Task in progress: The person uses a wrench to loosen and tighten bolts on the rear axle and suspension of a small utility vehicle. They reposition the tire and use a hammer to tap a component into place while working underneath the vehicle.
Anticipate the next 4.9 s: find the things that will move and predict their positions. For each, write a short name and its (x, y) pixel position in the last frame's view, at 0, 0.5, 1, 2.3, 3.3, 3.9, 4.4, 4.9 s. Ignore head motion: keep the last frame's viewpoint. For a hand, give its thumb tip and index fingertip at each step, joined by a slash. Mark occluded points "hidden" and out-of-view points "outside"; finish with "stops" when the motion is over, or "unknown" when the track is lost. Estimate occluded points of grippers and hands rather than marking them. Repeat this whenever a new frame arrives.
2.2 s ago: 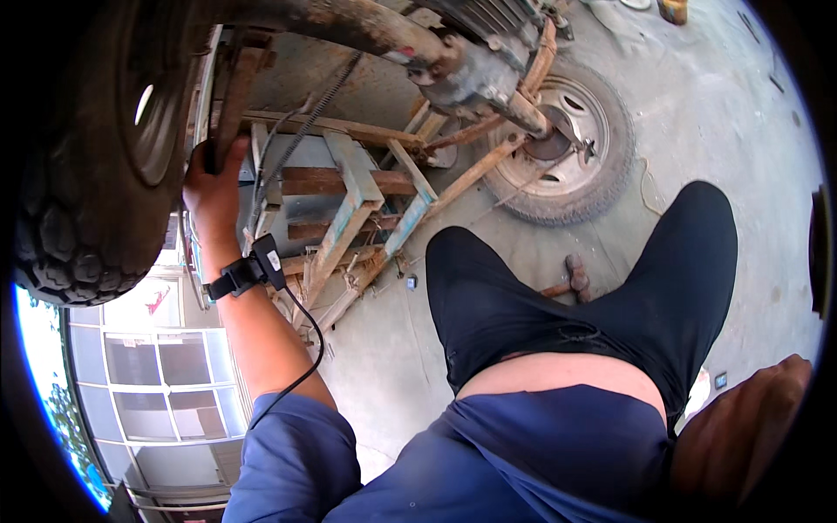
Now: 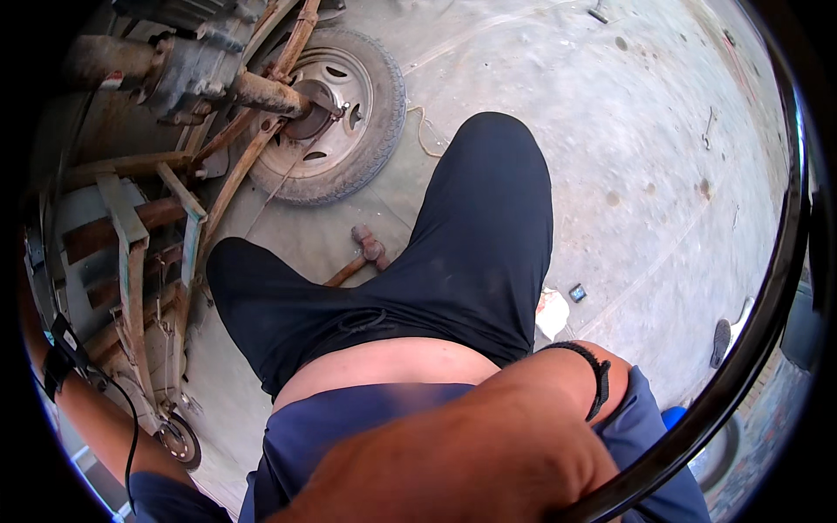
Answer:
silver combination wrench: (765, 333) (730, 310) (375, 212) (85, 163) (61, 168) (53, 190) (46, 189) (54, 209)
right hand: outside outside (308, 322)/(293, 332) (94, 156)/(98, 186) (63, 175)/(64, 191) (59, 199)/(56, 190) (47, 199)/(50, 212) (48, 226)/(49, 234)

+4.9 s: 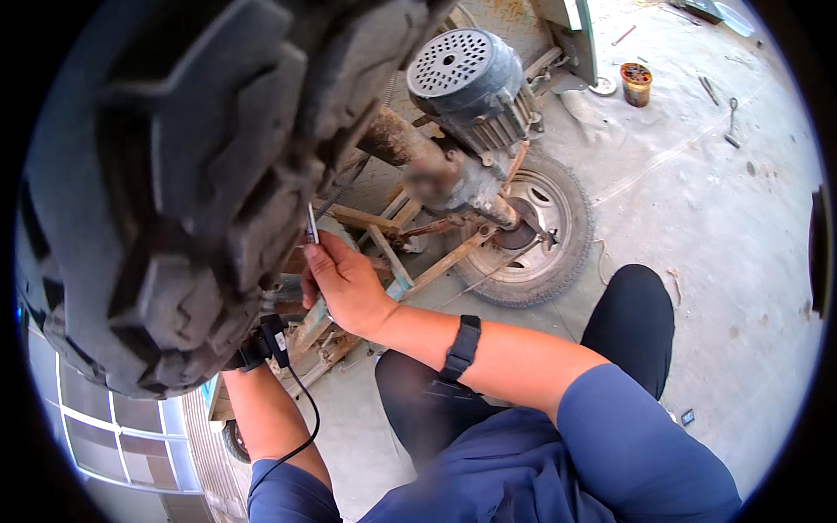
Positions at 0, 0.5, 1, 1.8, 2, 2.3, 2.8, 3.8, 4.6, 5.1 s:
silver combination wrench: (314, 235) (294, 246) (327, 249) (386, 200) (376, 209) (335, 246) (297, 309) (405, 198) (370, 200) (348, 218)
right hand: (308, 248)/(295, 249) (287, 253)/(291, 254) (322, 257)/(329, 259) (362, 201)/(359, 220) (351, 207)/(348, 224) (317, 244)/(325, 259) (286, 328)/(284, 330) (388, 194)/(391, 208) (361, 208)/(366, 187) (344, 225)/(342, 249)

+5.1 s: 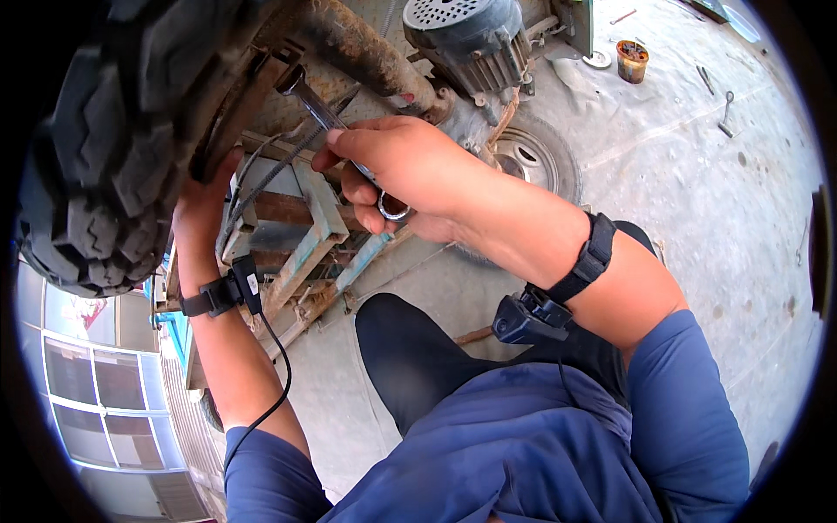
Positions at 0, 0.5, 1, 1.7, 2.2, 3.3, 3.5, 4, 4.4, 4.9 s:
silver combination wrench: (340, 137) (292, 165) (373, 145) (289, 157) (359, 168) (301, 177) (310, 172) (329, 162) (349, 164) (350, 162)
left hand: (235, 152)/(203, 141) (242, 149)/(206, 140) (237, 151)/(203, 138) (242, 146)/(208, 135) (240, 151)/(204, 140) (231, 160)/(196, 151) (241, 155)/(204, 143) (231, 164)/(203, 158) (224, 168)/(206, 164) (223, 168)/(201, 168)
right hand: (335, 143)/(331, 171) (282, 193)/(289, 195) (369, 153)/(359, 182) (277, 177)/(284, 179) (348, 188)/(344, 203) (287, 189)/(285, 208) (270, 181)/(275, 183) (316, 196)/(316, 210) (354, 184)/(342, 214) (351, 179)/(336, 209)

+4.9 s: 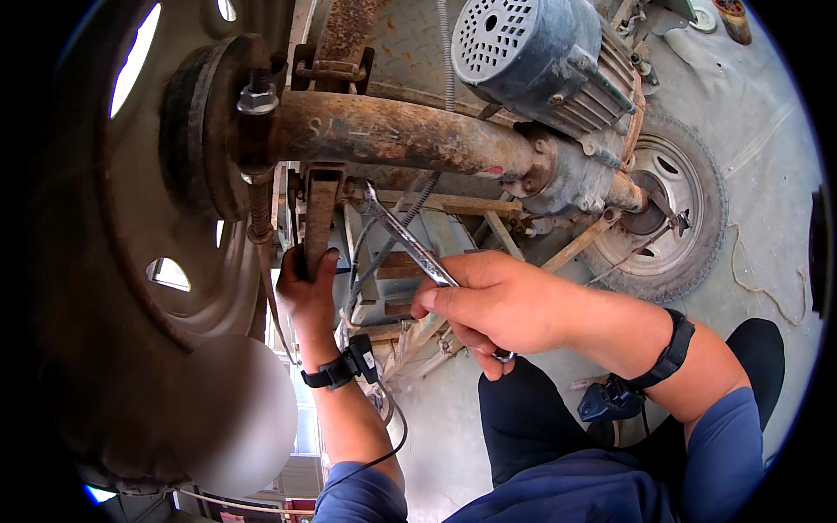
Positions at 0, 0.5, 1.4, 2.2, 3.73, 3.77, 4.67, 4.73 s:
silver combination wrench: (433, 268) (389, 272) (442, 265) (458, 213) (408, 226) (418, 219) (468, 297) (471, 308)
right hand: (431, 296)/(426, 317) (387, 300)/(392, 304) (438, 290)/(435, 308) (458, 243)/(471, 268) (402, 247)/(420, 241) (413, 250)/(431, 240) (495, 324)/(462, 323) (502, 333)/(464, 331)

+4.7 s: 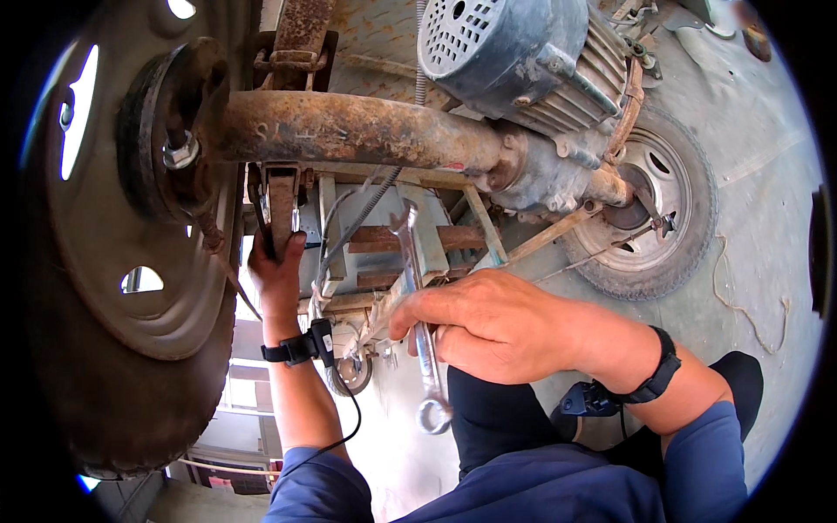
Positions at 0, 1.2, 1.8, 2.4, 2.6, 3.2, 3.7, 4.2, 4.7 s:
silver combination wrench: (417, 309) (458, 242) (409, 222) (370, 265) (361, 272) (343, 281) (332, 276) (377, 274) (378, 280)
right hand: (445, 337)/(409, 329) (446, 265)/(438, 231) (392, 233)/(384, 203) (373, 274)/(344, 244) (366, 286)/(337, 251) (357, 305)/(312, 255) (331, 307)/(319, 299) (380, 310)/(381, 304) (389, 302)/(367, 322)

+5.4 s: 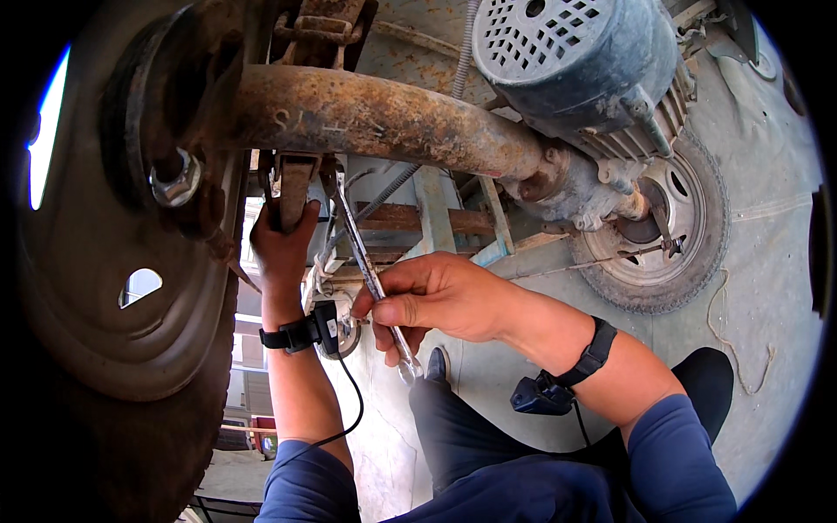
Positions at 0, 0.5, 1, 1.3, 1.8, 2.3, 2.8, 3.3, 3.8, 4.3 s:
silver combination wrench: (369, 272) (359, 266) (344, 221) (377, 206) (389, 275) (370, 263) (358, 243) (371, 208) (435, 243) (437, 232)
right hand: (377, 309)/(357, 317) (362, 300)/(351, 311) (350, 249)/(353, 239) (381, 227)/(384, 212) (397, 314)/(390, 317) (376, 300)/(374, 312) (363, 276)/(365, 278) (370, 229)/(375, 219) (449, 263)/(431, 284) (442, 237)/(425, 263)

